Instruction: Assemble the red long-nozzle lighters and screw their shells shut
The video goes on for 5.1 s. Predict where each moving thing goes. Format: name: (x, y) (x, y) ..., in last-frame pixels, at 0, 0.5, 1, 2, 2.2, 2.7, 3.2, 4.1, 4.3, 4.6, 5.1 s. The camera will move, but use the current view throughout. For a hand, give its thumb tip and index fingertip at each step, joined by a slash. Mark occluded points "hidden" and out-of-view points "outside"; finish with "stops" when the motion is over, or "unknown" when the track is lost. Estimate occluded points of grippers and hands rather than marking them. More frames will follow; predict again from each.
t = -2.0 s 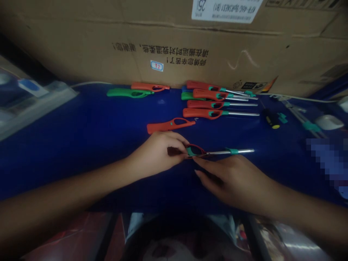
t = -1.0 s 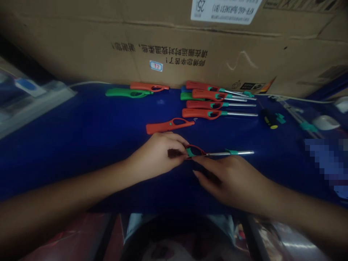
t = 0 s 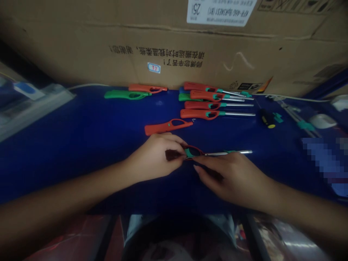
left hand: (183, 156)/(189, 159) (184, 156)/(188, 155) (188, 158)/(189, 157) (187, 157)/(188, 159) (186, 157)/(187, 159) (186, 157)/(188, 159) (187, 158)/(188, 159) (187, 155)/(189, 157) (178, 142)/(182, 141) (165, 134)/(168, 121) (162, 133)/(164, 126)
right hand: (199, 168)/(195, 166) (204, 157)/(198, 157) (200, 156)/(197, 158) (202, 156)/(199, 159) (203, 155)/(200, 159) (202, 157)/(200, 161) (206, 152)/(201, 154) (206, 156)/(199, 157) (205, 147)/(198, 147) (200, 160)/(193, 160) (201, 160)/(193, 159)

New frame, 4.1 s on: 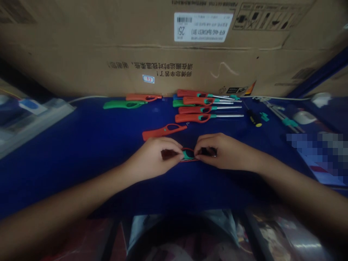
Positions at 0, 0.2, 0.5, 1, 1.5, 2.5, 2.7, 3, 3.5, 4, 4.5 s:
red long-nozzle lighter: (190, 154) (189, 155) (187, 156) (187, 156) (187, 156) (188, 156) (188, 156) (189, 155) (189, 155) (187, 152) (190, 144)
red lighter shell half: (164, 130) (164, 130) (165, 131) (166, 132) (170, 127) (178, 155) (178, 155) (179, 155) (179, 155) (179, 151) (180, 145)
left hand: (183, 156)/(184, 158) (174, 145)/(177, 144) (162, 139)/(164, 127) (159, 138)/(161, 131) (163, 135)/(164, 133) (168, 162)/(175, 155) (168, 163)/(175, 155) (167, 162)/(175, 157) (167, 163)/(174, 158) (172, 157)/(173, 153) (180, 151)/(177, 147)
right hand: (200, 156)/(195, 158) (199, 148)/(193, 148) (194, 160)/(188, 160) (195, 159)/(188, 160) (198, 142)/(191, 122) (190, 162)/(186, 150) (190, 162)/(186, 151) (191, 161)/(187, 151) (191, 162)/(186, 152) (192, 156)/(188, 149) (196, 146)/(194, 143)

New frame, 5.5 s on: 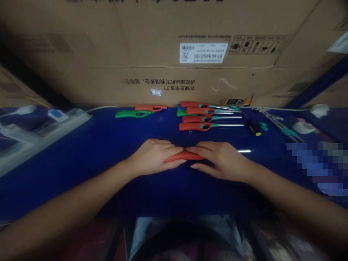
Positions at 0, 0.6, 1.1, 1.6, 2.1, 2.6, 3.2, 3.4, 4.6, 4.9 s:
red long-nozzle lighter: (191, 155) (193, 150) (192, 152) (186, 137) (187, 148) (188, 150) (198, 145) (198, 147) (200, 149) (201, 151)
red lighter shell half: (183, 156) (184, 151) (183, 153) (176, 138) (176, 148) (177, 151) hidden hidden hidden hidden
black and yellow screwdriver: (253, 127) (253, 127) (253, 127) (253, 127) (253, 127) (253, 127) (253, 127) (253, 127) (232, 129) (225, 129)
left hand: (183, 162)/(182, 152) (180, 157)/(180, 151) (179, 156)/(181, 154) (171, 143)/(170, 142) (178, 155)/(172, 156) (179, 158)/(174, 158) (178, 154)/(181, 146) (178, 155)/(180, 147) (178, 156)/(181, 149) (179, 156)/(182, 149)
right hand: (194, 163)/(188, 151) (199, 154)/(199, 150) (195, 157)/(201, 155) (210, 138)/(207, 134) (199, 150)/(195, 148) (201, 151)/(198, 148) (215, 143)/(213, 142) (216, 146)/(212, 144) unknown

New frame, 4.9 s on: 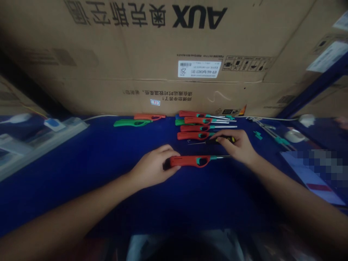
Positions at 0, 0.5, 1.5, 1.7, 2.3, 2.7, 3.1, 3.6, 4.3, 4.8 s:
red long-nozzle lighter: (200, 160) (200, 160) (203, 167) (203, 166) (203, 166) (203, 166) (203, 166) (203, 166) (200, 168) (199, 169)
black and yellow screwdriver: (222, 139) (223, 135) (207, 138) (206, 138) (207, 138) (209, 136) (209, 136) (213, 138) (207, 143) (205, 146)
left hand: (178, 166)/(181, 159) (178, 167)/(181, 159) (183, 167)/(183, 159) (182, 163)/(182, 162) (181, 161)/(181, 162) (180, 160)/(180, 160) (180, 162)/(182, 163) (182, 165)/(182, 164) (183, 175)/(188, 162) (185, 178)/(189, 165)
right hand: (218, 139)/(211, 140) (221, 133)/(216, 137) (209, 122)/(206, 132) (209, 123)/(206, 132) (212, 120)/(206, 132) (212, 125)/(205, 131) (203, 141)/(218, 114) (198, 148)/(212, 122) (196, 156)/(207, 126) (196, 159)/(205, 129)

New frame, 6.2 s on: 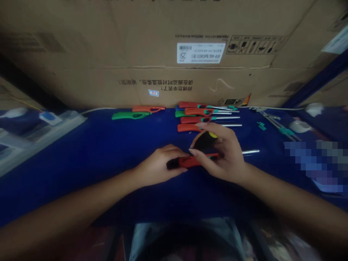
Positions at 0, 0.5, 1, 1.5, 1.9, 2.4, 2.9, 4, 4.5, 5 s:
red long-nozzle lighter: (197, 161) (210, 159) (211, 154) stops
black and yellow screwdriver: (204, 141) (201, 136) (208, 137) (205, 129) (208, 130) (208, 138) (214, 137) (208, 135) (212, 134) (215, 135)
left hand: (187, 170)/(192, 160) (198, 167)/(200, 159) (200, 165)/(203, 156) stops
right hand: (193, 156)/(198, 126) (196, 145)/(186, 128) (211, 136)/(199, 122) (212, 126)/(196, 112) (218, 126)/(199, 112) (209, 138)/(201, 128) (206, 139)/(201, 126) (208, 135)/(197, 123) (206, 139)/(203, 131) (202, 141)/(201, 129)

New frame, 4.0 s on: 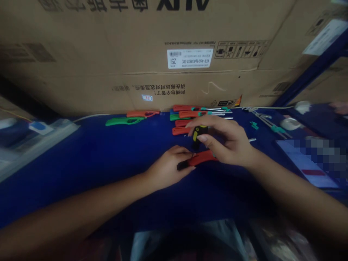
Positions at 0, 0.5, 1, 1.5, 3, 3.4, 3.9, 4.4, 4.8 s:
red long-nozzle lighter: (207, 156) (207, 156) (207, 156) (199, 159) (207, 156) stops
black and yellow screwdriver: (198, 137) (203, 137) (206, 137) (203, 142) (197, 141) (199, 141) (199, 142) (198, 142) (201, 139)
right hand: (199, 138)/(188, 126) (198, 142)/(193, 134) (194, 144)/(192, 132) (194, 149)/(189, 135) (199, 142)/(185, 131) (205, 139)/(185, 134) (203, 145)/(186, 136) (201, 145)/(183, 132) (201, 138)/(187, 129)

